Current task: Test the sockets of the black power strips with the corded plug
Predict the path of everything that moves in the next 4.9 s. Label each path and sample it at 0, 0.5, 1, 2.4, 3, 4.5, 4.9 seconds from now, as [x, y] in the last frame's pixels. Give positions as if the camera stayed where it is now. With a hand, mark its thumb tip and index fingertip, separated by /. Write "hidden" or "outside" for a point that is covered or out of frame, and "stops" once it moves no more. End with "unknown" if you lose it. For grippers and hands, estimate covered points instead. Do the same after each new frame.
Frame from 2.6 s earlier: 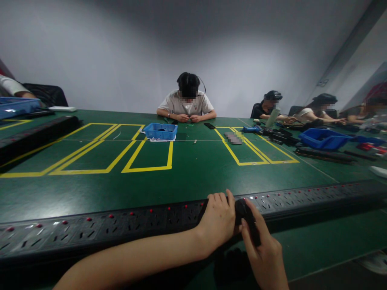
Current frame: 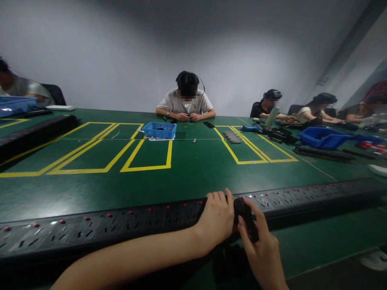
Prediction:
black corded plug: [242, 209] [235, 211] [287, 194] [218, 205] [222, 209] stops
left hand: [234, 211]/[229, 188] [228, 225]/[219, 190] [228, 226]/[217, 190] [225, 226]/[215, 191] [223, 221]/[216, 191] stops
right hand: [242, 220]/[245, 200] [241, 209]/[241, 194] [291, 204]/[292, 186] [227, 207]/[223, 189] [223, 215]/[225, 195] stops

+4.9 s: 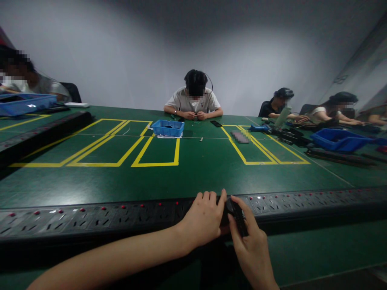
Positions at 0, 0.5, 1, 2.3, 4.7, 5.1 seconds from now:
left hand: [229, 219]/[225, 190] [230, 220]/[226, 190] [229, 220]/[226, 190] [228, 219]/[226, 190] [236, 226]/[225, 191] [220, 229]/[214, 191]

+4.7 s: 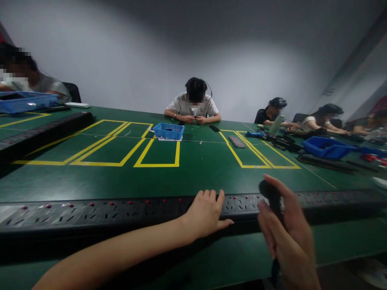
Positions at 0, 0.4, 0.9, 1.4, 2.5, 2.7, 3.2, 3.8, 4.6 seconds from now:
black corded plug: hidden [228, 200] [220, 198] [219, 199] [219, 199] [217, 199] [217, 199] [214, 203] [212, 203]
left hand: [234, 220]/[224, 190] [219, 222]/[214, 189] [218, 221]/[211, 190] [218, 221]/[210, 190] [218, 220]/[210, 190] [217, 220]/[209, 190] [217, 220]/[210, 191] [216, 221]/[209, 190] [213, 220]/[210, 190]

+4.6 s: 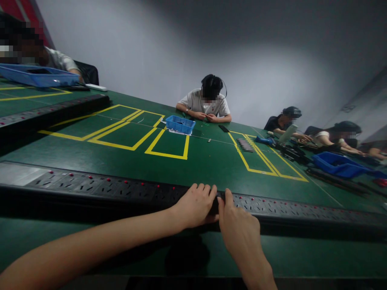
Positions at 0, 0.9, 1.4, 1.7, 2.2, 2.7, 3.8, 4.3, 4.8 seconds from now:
black corded plug: [220, 199] [225, 202] [238, 202] [242, 200] [242, 196] [244, 200] stops
left hand: [219, 215]/[218, 187] [216, 211]/[217, 190] [230, 210]/[230, 193] [234, 206]/[237, 193] [246, 217]/[238, 190] [241, 210]/[237, 189] [240, 207]/[237, 187] stops
right hand: [223, 201]/[229, 190] [223, 205]/[229, 188] [241, 209]/[238, 194] [246, 205]/[243, 197] [246, 192]/[248, 195] [243, 196]/[246, 198] stops

